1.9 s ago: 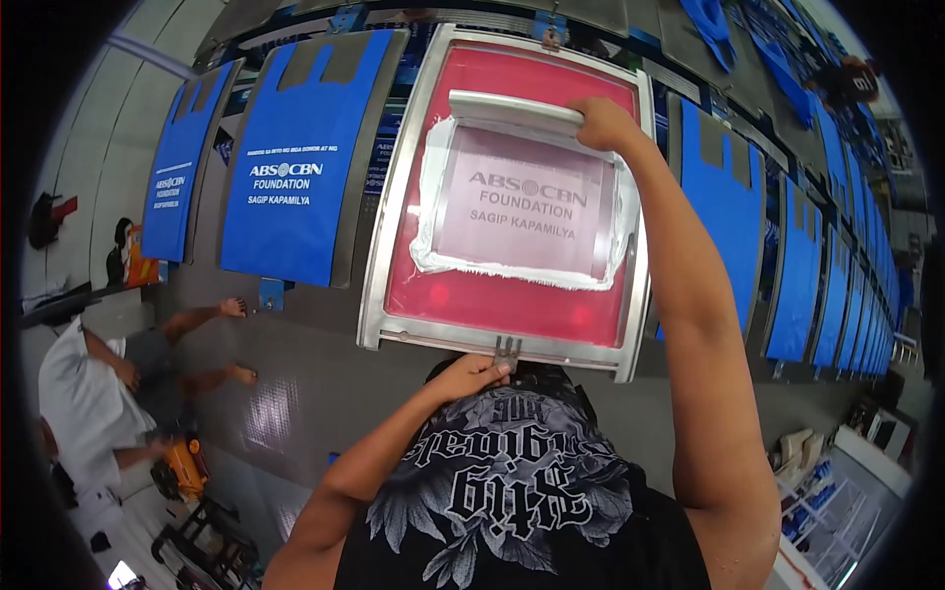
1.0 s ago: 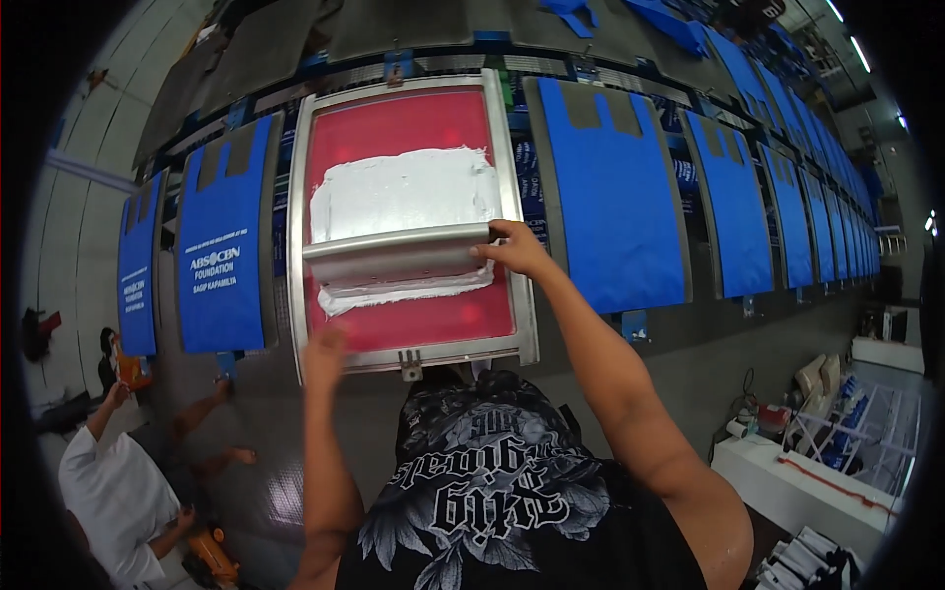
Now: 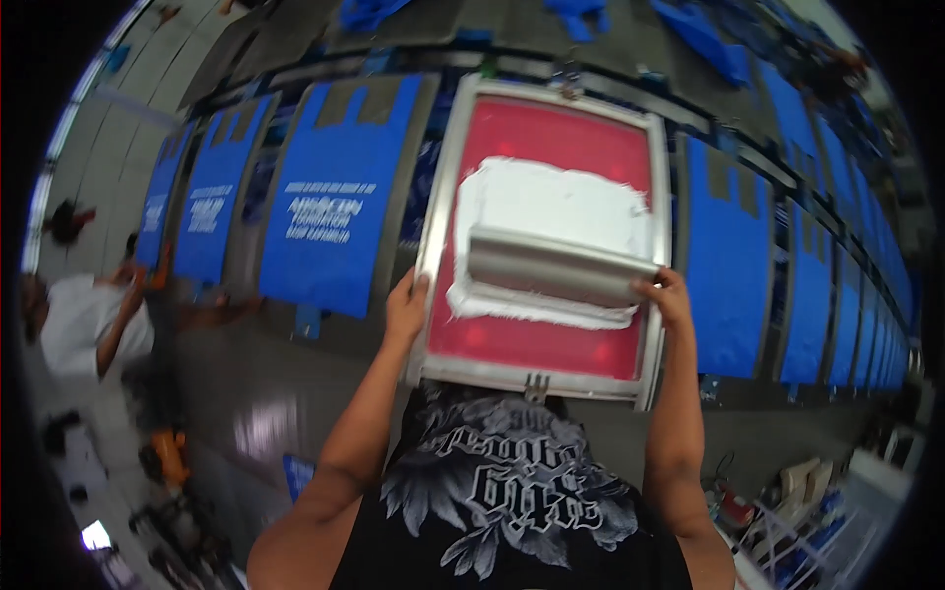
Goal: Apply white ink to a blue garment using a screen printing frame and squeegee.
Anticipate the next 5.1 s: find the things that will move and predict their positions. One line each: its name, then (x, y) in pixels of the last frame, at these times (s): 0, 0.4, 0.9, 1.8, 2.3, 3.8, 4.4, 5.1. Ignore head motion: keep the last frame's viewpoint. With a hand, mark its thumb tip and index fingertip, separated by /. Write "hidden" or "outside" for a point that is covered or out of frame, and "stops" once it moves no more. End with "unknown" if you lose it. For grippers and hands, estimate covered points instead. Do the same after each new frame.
squeegee with metal handle: (561, 267) (555, 257) (557, 266) (555, 271) (565, 197) (563, 165) (534, 302) (560, 270)
left hand: (428, 275)/(425, 266) (426, 261)/(423, 253) (429, 264)/(424, 255) (478, 279)/(487, 255) (502, 199)/(496, 185) (522, 373)/(496, 384) (543, 394)/(537, 415) (427, 276)/(417, 274)
right hand: (637, 285)/(640, 274) (631, 280)/(636, 266) (631, 281)/(634, 267) (633, 297)/(624, 278) (641, 224)/(629, 209) (641, 185)/(626, 165) (610, 328)/(596, 307) (631, 285)/(631, 270)

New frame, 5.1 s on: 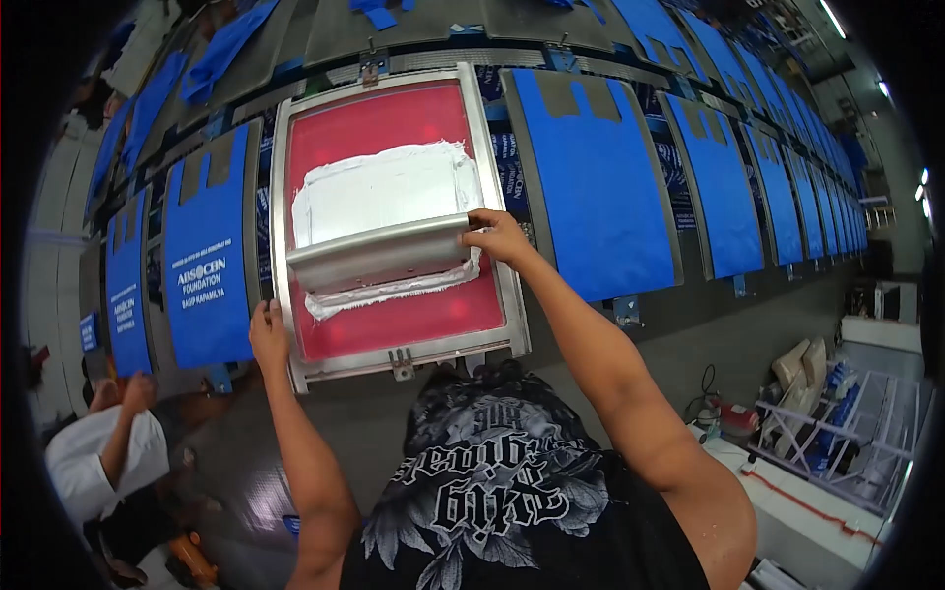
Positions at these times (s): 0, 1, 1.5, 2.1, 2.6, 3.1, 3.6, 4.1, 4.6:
aluminum screen printing frame with red mesh: (390, 221) (591, 200) (582, 207) stops
squeegee with metal handle: (384, 252) (624, 222) (616, 224) (623, 251) (614, 173) (627, 228) (634, 254) (641, 265) (635, 251)
left hand: (282, 303)/(279, 304) (535, 254)/(514, 249) (528, 248)/(506, 245) (575, 251)/(547, 231) (569, 192)/(570, 171) (577, 251)/(578, 228) (584, 270)/(590, 252) (592, 284)/(599, 266) (582, 266)/(584, 246)
right hand: (460, 239)/(460, 224) (687, 217)/(680, 204) (678, 219)/(670, 207) (689, 243)/(682, 227) (664, 181)/(655, 169) (675, 231)/(667, 213) (680, 250)/(667, 235) (689, 265)/(674, 252) (688, 250)/(673, 235)

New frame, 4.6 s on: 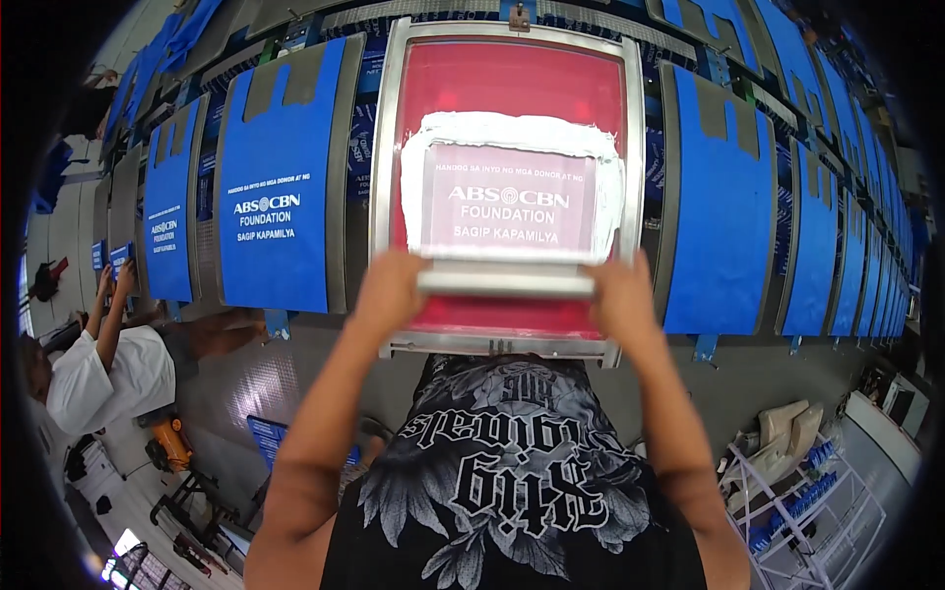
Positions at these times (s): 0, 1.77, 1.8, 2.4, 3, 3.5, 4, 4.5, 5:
aluminum screen printing frame with red mesh: (511, 186) (509, 188) (508, 186) (507, 197) (564, 198) (560, 204) (562, 203) (563, 192) (563, 192)
squeegee with metal handle: (505, 280) (509, 278) (511, 273) (520, 236) (574, 234) (571, 226) (573, 236) (580, 237) (571, 284)
left hand: (422, 286)/(427, 263) (512, 359)/(498, 384) (513, 358)/(498, 383) (372, 272)/(370, 258) (456, 249)/(448, 239) (460, 240)/(453, 232) (470, 247)/(457, 237) (513, 241)/(520, 223) (503, 299)/(512, 279)
right hand: (603, 295)/(587, 269) (599, 300)/(597, 273) (610, 295)/(611, 267) (612, 249)/(612, 232) (641, 253)/(642, 240) (639, 241)/(641, 226) (638, 244)/(639, 233) (647, 251)/(638, 234) (637, 301)/(626, 282)

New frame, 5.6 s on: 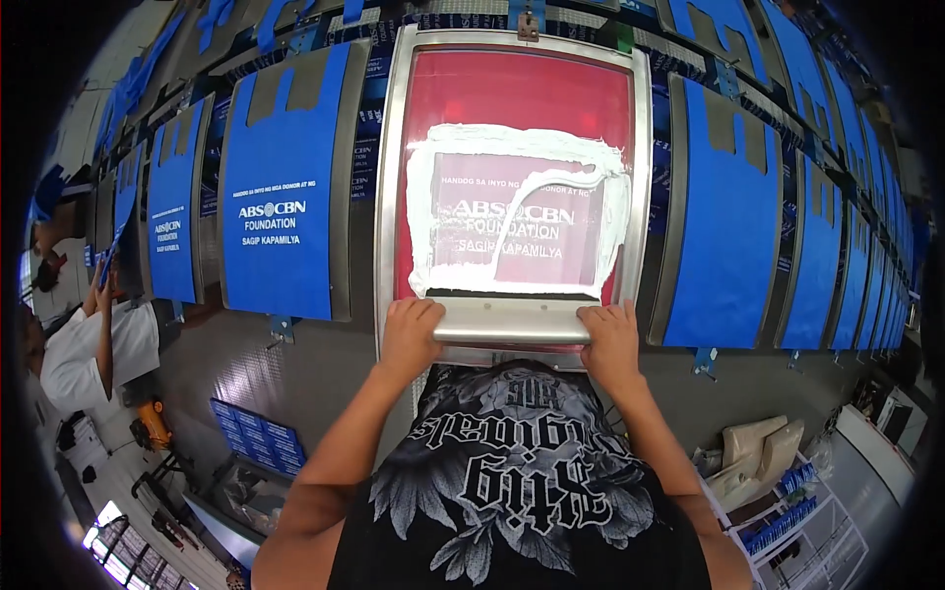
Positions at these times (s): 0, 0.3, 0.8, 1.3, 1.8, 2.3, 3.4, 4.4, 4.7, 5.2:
aluminum screen printing frame with red mesh: (517, 195) (517, 195) (517, 195) (517, 195) (511, 203) (513, 201) (698, 240) (707, 247) (711, 234) (725, 240)
squeegee with metal handle: (511, 320) (522, 163) (521, 178) (514, 136) (498, 188) (510, 292) (716, 298) (728, 287) (723, 303) (756, 281)
left hand: (433, 332)/(445, 309) (453, 168)/(447, 150) (448, 181)/(449, 163) (480, 355)/(463, 361) (512, 389)/(505, 405) (515, 371)/(499, 391) (618, 301)/(596, 275) (652, 294)/(627, 277) (650, 299)/(632, 277) (713, 280)/(724, 267)
right hand: (597, 339)/(582, 315) (615, 195)/(601, 172) (609, 198)/(598, 180) (616, 153)/(598, 136) (581, 210)/(554, 181) (609, 311)/(605, 286) (769, 329)/(770, 313) (777, 304)/(775, 290) (772, 314)/(771, 296) (784, 297)/(783, 280)

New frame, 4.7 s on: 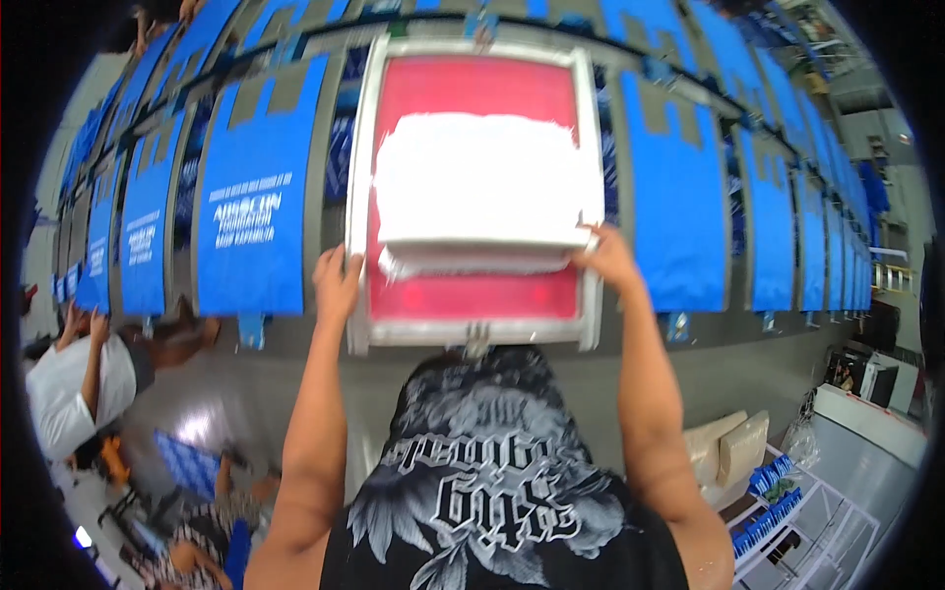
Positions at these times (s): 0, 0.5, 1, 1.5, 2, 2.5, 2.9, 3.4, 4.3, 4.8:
aluminum screen printing frame with red mesh: (475, 186) (479, 183) (479, 183) (479, 183) (479, 183) (479, 183) (479, 183) (473, 195) (481, 190) (607, 201)
squeegee with metal handle: (484, 254) (492, 208) (488, 288) (488, 217) (488, 165) (481, 142) (473, 113) (465, 133) (484, 226) (632, 239)
left hand: (361, 259)/(343, 242) (401, 216)/(408, 198) (405, 317)/(411, 285) (407, 233)/(409, 205) (415, 175)/(411, 157) (422, 152)/(415, 138) (430, 251)/(418, 245) (491, 356)/(492, 380) (346, 254)/(335, 255) (498, 251)/(484, 238)
right hand: (569, 254)/(574, 235) (581, 226)/(568, 204) (575, 298)/(561, 278) (579, 229)/(563, 209) (575, 176)/(561, 161) (563, 155)/(549, 142) (566, 120)/(545, 105) (542, 143)/(519, 124) (555, 235)/(555, 217) (702, 254)/(698, 239)

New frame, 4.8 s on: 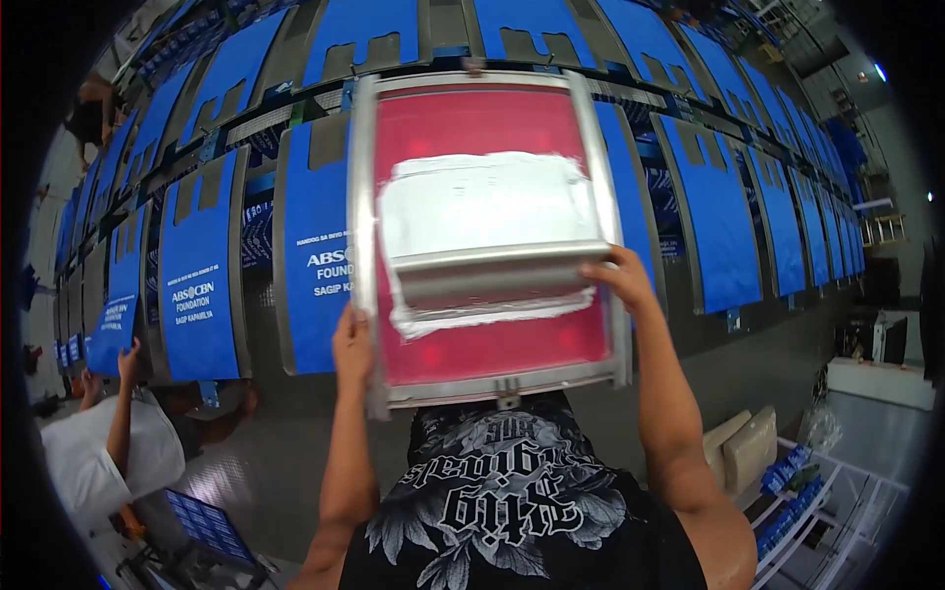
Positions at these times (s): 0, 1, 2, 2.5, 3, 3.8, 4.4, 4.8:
aluminum screen printing frame with red mesh: (487, 236) (572, 241) (573, 229) (573, 229) (573, 229) (573, 229) (561, 231) (570, 232)
squeegee with metal handle: (499, 274) (598, 262) (593, 206) (604, 276) (613, 300) (587, 191) (572, 170) (590, 254)
left hand: (362, 313)/(359, 301) (495, 288)/(475, 282) (545, 228)/(550, 205) (548, 298)/(553, 278) (559, 325)/(565, 307) (544, 201)/(535, 187) (611, 368)/(605, 382) (624, 370)/(620, 390)
right hand: (586, 272)/(586, 256) (662, 258)/(657, 247) (645, 215)/(637, 206) (661, 280)/(649, 262) (666, 303)/(654, 284) (645, 197)/(629, 188) (637, 176)/(618, 160) (653, 254)/(632, 237)

